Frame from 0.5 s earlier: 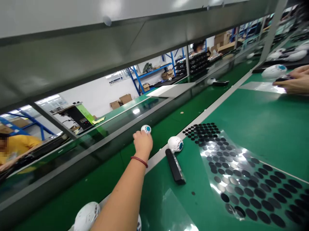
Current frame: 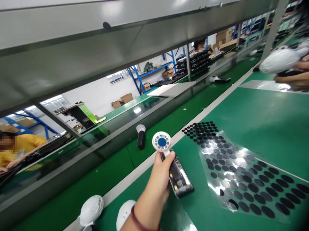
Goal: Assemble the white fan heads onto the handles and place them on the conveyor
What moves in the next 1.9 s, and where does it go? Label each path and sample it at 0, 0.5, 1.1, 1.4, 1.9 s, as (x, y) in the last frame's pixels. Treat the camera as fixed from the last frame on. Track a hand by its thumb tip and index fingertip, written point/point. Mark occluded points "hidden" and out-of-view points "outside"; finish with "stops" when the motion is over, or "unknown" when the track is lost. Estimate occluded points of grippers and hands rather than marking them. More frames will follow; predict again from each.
white-headed fan with black handle: (172, 164) (183, 206) (188, 203) stops
left hand: (172, 151)/(169, 151) (166, 181)/(180, 178) (175, 182)/(183, 183) (172, 184)/(180, 183) (172, 184)/(180, 184)

